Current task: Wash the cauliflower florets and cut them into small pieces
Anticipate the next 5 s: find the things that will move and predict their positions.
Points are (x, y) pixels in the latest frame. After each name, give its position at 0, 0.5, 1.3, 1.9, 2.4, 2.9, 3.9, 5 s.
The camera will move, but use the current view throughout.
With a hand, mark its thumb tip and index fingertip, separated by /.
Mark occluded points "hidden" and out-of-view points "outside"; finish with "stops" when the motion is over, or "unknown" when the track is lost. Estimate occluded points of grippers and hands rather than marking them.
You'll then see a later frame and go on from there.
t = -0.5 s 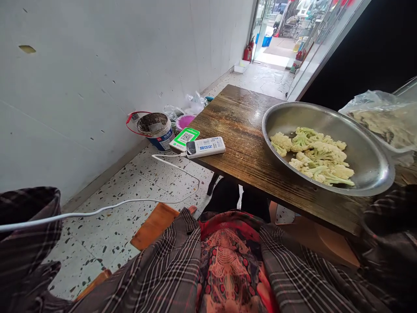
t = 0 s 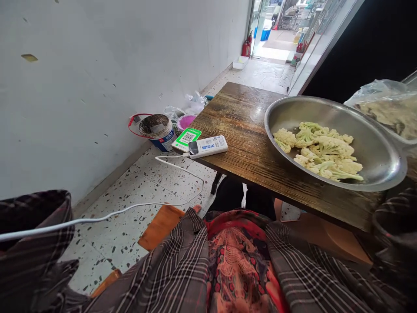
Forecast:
white charging cable: (190, 174) (190, 174) (211, 164) (205, 177) (213, 166) (223, 160) (232, 174) (224, 170)

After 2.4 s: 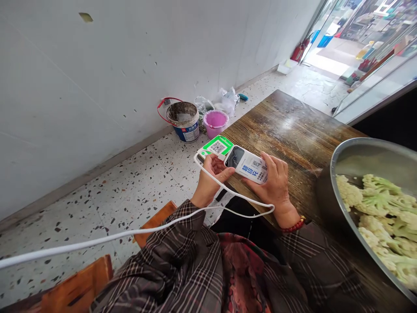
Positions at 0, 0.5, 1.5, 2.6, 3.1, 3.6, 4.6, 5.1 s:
white power bank: (248, 164) (250, 164) (248, 165) (249, 169) (250, 169) (232, 162) (235, 148) (235, 148)
white charging cable: (244, 198) (258, 194) (262, 213) (257, 208) (264, 204) (248, 203) (243, 200) (244, 199)
left hand: (235, 168)/(223, 157) (231, 163)/(223, 156) (238, 158)/(225, 148) (231, 156)/(228, 151) (234, 151)/(232, 147) (216, 157)/(210, 146) (225, 157)/(219, 143) (225, 157)/(218, 143)
right hand: (244, 177)/(261, 153) (247, 178)/(264, 153) (244, 181)/(262, 152) (268, 180)/(260, 165) (266, 184)/(257, 171) (246, 172)/(244, 160) (244, 163)/(243, 151) (244, 164)/(243, 152)

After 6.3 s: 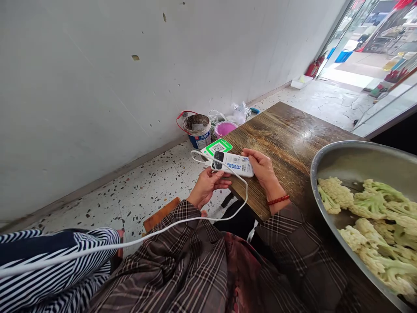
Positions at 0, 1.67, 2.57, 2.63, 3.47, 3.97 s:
white power bank: (233, 164) (238, 179) (238, 179) (238, 179) (232, 194) (235, 194)
white charging cable: (240, 209) (228, 219) (214, 222) (218, 229) (212, 273) (211, 286)
left hand: (226, 171)/(222, 172) (199, 225)/(206, 213) (213, 178)/(220, 180) (217, 181)/(225, 188) (217, 177)/(248, 185) (222, 177)/(251, 183)
right hand: (247, 156)/(243, 151) (239, 240)/(236, 231) (226, 200)/(222, 202) (232, 205)/(227, 208) (239, 230)/(235, 246) (244, 235)/(240, 257)

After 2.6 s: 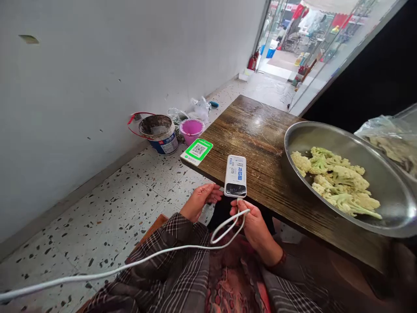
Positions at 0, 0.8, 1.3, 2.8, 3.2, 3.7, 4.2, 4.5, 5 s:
white power bank: (236, 176) (234, 191) (239, 191) (248, 191) (234, 193) stops
white charging cable: (228, 230) (240, 271) (247, 283) (254, 279) (244, 272) (241, 273) (245, 273) stops
left hand: (215, 184)/(222, 188) (218, 180)/(245, 178) (227, 178)/(249, 175) (240, 182)/(260, 182) (212, 174)/(235, 166) (213, 175)/(230, 168) stops
right hand: (237, 201)/(231, 206) (253, 220)/(252, 236) (262, 223)/(263, 243) (267, 228)/(263, 245) (257, 225)/(257, 242) (256, 227)/(256, 244) (258, 227)/(250, 240) (258, 226)/(247, 234) (255, 227)/(249, 234)

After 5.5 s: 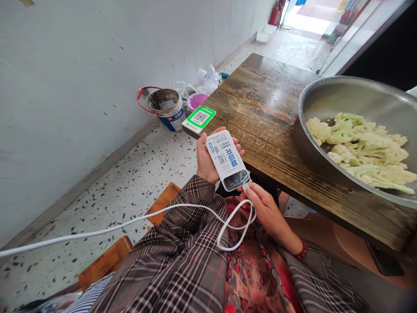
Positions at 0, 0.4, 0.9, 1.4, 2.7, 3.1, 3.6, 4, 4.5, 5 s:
white power bank: (227, 160) (228, 161) (226, 160) (227, 161) (222, 155) (224, 155) (228, 151) (224, 153) (227, 156) (225, 160)
left hand: (206, 132)/(227, 127) (207, 132)/(228, 127) (205, 132)/(228, 127) (206, 132)/(228, 128) (208, 137)/(228, 136) (210, 139)/(230, 136) (218, 139)/(236, 135) (213, 140)/(233, 133) (208, 139)/(233, 135) (206, 137)/(222, 130)
right hand: (245, 188)/(238, 193) (244, 188)/(237, 193) (244, 186)/(236, 194) (245, 186)/(238, 197) (243, 180)/(238, 192) (243, 176)/(237, 191) (245, 177)/(238, 190) (242, 185)/(235, 197) (242, 183)/(244, 199) (241, 186)/(242, 201)

